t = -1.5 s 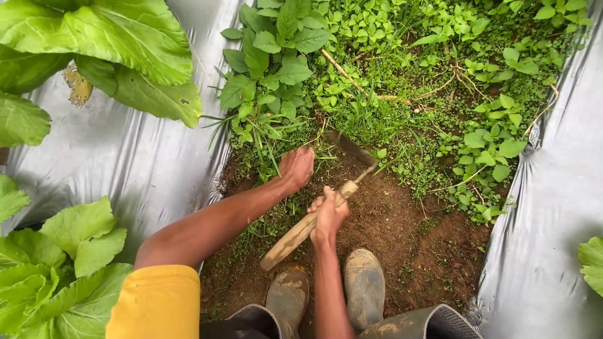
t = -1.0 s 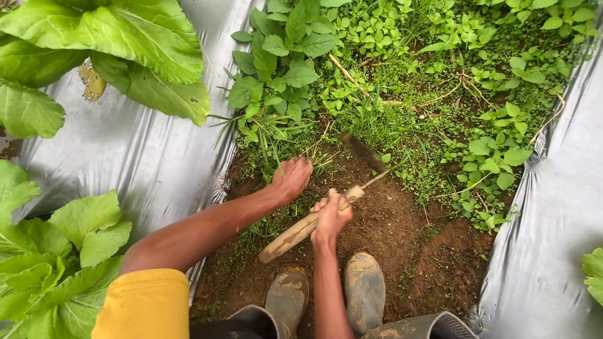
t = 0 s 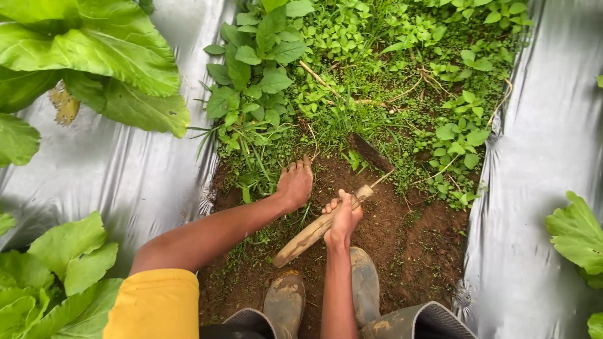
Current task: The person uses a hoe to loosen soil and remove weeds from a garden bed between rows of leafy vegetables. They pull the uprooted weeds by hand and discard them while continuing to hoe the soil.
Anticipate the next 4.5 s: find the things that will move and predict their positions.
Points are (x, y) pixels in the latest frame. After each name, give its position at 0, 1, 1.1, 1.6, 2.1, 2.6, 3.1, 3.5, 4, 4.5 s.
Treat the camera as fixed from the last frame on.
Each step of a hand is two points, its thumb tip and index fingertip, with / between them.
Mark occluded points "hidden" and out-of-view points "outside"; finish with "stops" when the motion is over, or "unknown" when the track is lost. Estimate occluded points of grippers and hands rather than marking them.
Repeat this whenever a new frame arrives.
wooden-handled hand hoe: (357, 198) (336, 201) (332, 205) (324, 199) (343, 197) (352, 202) (329, 214) (346, 216) (349, 209) (346, 203)
bunch of loose green weeds: (288, 209) (268, 223) stops
left hand: (309, 186)/(304, 159) (276, 194)/(279, 199) (277, 195)/(277, 197) (287, 196)/(279, 196) (273, 188)/(289, 177) (289, 172)/(302, 157) (281, 179)/(286, 182) (298, 189)/(293, 185) (300, 177)/(296, 181) (298, 173)/(300, 181)
right hand: (342, 191)/(341, 201) (322, 196)/(321, 204) (317, 204)/(317, 211) (311, 197)/(308, 204) (328, 192)/(325, 198) (335, 198)/(334, 206) (314, 209)/(311, 215) (331, 210)/(329, 215) (332, 205)/(328, 212) (329, 200)/(325, 205)

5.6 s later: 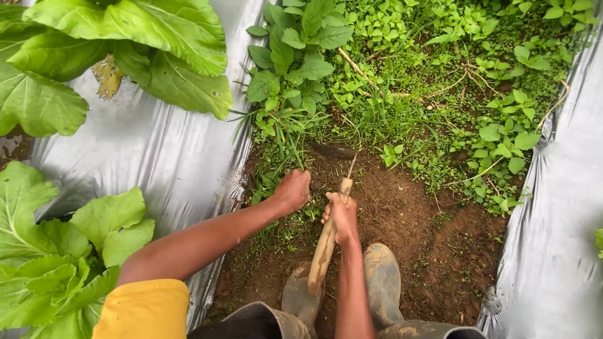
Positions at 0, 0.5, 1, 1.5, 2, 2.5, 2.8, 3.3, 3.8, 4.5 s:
wooden-handled hand hoe: (344, 191) (342, 189) (342, 192) (354, 184) (351, 179) (344, 193) (357, 182) (355, 186) (347, 181) (351, 181)
left hand: (303, 190)/(303, 187) (288, 176)/(296, 154) (287, 181)/(292, 184) (294, 181)/(303, 173) (298, 179)/(301, 177) (297, 185)/(301, 184) (296, 187)/(301, 185) (291, 182)/(299, 173) (294, 185)/(298, 182) (295, 188)/(298, 187)
right hand: (329, 194)/(329, 201) (329, 195)/(327, 200) (328, 197)/(329, 205) (338, 184)/(335, 192) (335, 183)/(332, 189) (332, 201)/(330, 207) (342, 184)/(340, 191) (340, 188)/(339, 196) (331, 186)/(328, 193) (335, 187)/(334, 193)

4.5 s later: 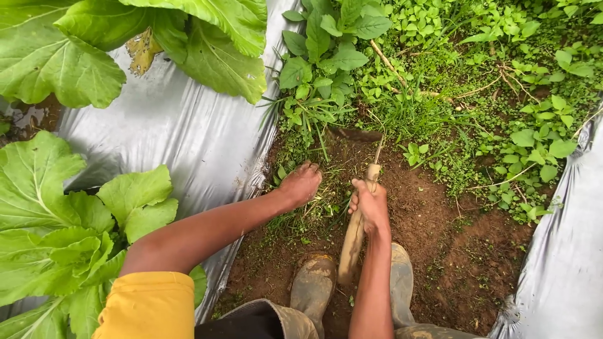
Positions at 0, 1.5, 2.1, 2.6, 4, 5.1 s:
wooden-handled hand hoe: (372, 177) (393, 206) (393, 199) (396, 207) (387, 227) (374, 178)
bunch of loose green weeds: (311, 207) (322, 217) (317, 215) stops
left hand: (314, 180)/(317, 179) (334, 199)/(335, 185) (349, 202)/(352, 190) (348, 201)/(348, 192) (345, 195)/(342, 187) (316, 172)/(310, 161)
right hand: (355, 181)/(353, 188) (378, 200)/(372, 207) (380, 195)/(374, 202) (383, 205)/(376, 209) (374, 232)/(370, 237) (359, 181)/(357, 190)

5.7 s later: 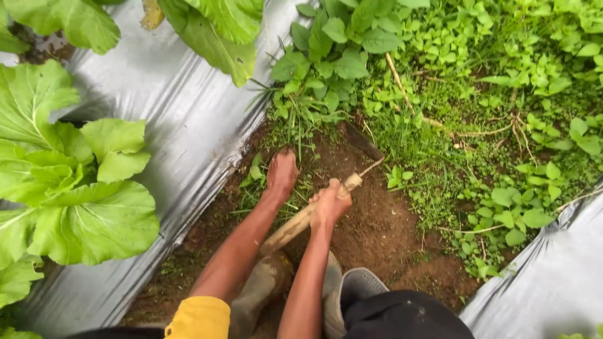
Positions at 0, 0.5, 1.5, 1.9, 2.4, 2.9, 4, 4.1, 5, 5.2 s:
wooden-handled hand hoe: (347, 186) (333, 187) (323, 195) (316, 191) (314, 192) (323, 193) (308, 155) (319, 165) (323, 165) (326, 167)
tuft of grassy weeds: (297, 105) (297, 105) (297, 105) (297, 105) (297, 105) (297, 105) (272, 86) (264, 90) (273, 93) (273, 92)
left hand: (289, 174)/(291, 168) (280, 170)/(283, 158) (274, 175)/(278, 167) (277, 182)/(280, 176) (282, 161)/(271, 153) (286, 175)/(291, 171) (264, 109)/(268, 112) (260, 108)/(263, 113) (271, 109)/(272, 104) (270, 105)/(272, 101)
right hand: (331, 181)/(328, 185) (318, 183)/(314, 185) (306, 193)/(304, 197) (300, 193)/(297, 196) (300, 197)/(296, 200) (306, 195)/(303, 200) (290, 152)/(288, 159) (304, 160)/(299, 166) (305, 163)/(300, 166) (309, 164)/(303, 166)

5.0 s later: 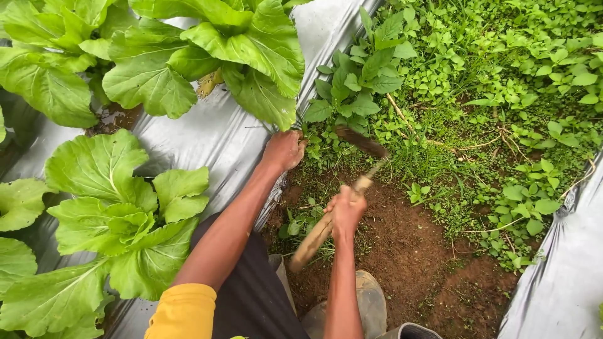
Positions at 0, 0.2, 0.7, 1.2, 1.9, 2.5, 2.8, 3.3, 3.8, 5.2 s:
wooden-handled hand hoe: (359, 188) (362, 189) (351, 188) (341, 190) (378, 202) (385, 212) (362, 209) (361, 207) (374, 214) (336, 210)
tuft of grassy weeds: (301, 137) (302, 137) (301, 139) (299, 141) (309, 178) (304, 232) stops
left hand: (300, 151)/(299, 147) (299, 148)/(298, 145) (301, 146)/(297, 145) (299, 145)/(300, 143) (309, 183)/(305, 180) (309, 179)/(323, 168) (305, 166)/(311, 163) (308, 179)/(310, 186) (313, 182)/(326, 167) (297, 172)/(304, 158)
right hand: (342, 189)/(339, 193) (346, 190)/(342, 192) (336, 191)/(332, 196) (327, 196)/(325, 201) (359, 199)/(355, 205) (368, 210)/(366, 217) (347, 203)/(345, 211) (349, 202)/(350, 209) (364, 208)/(361, 217) (323, 212)/(325, 220)

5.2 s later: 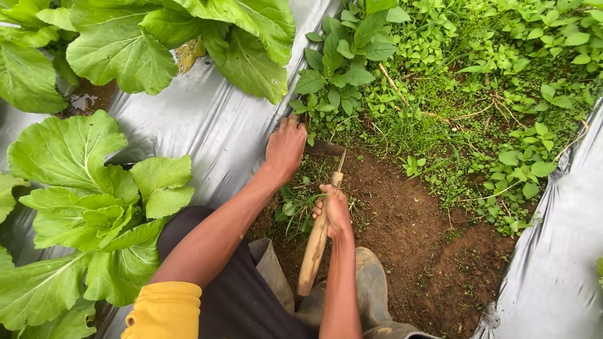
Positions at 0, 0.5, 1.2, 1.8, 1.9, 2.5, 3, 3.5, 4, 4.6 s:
wooden-handled hand hoe: (335, 184) (378, 186) (352, 177) (342, 181) (355, 181) (371, 185) (360, 175) (345, 173) (375, 182) (357, 179)
left hand: (293, 146)/(299, 132) (299, 143)/(306, 142) (300, 143)/(304, 145) (299, 148)/(305, 146) (299, 152)/(305, 155) (316, 168)/(321, 163) (297, 141)/(301, 131) (298, 142)/(304, 141) (318, 158)/(325, 146) (308, 157)/(315, 153)
right hand: (322, 186)/(325, 194) (362, 185)/(362, 193) (338, 175)/(335, 183) (329, 182)/(330, 189) (340, 180)/(339, 187) (360, 179)/(355, 189) (348, 171)/(345, 180) (330, 172)/(327, 181) (359, 181)/(358, 191) (343, 179)/(343, 186)

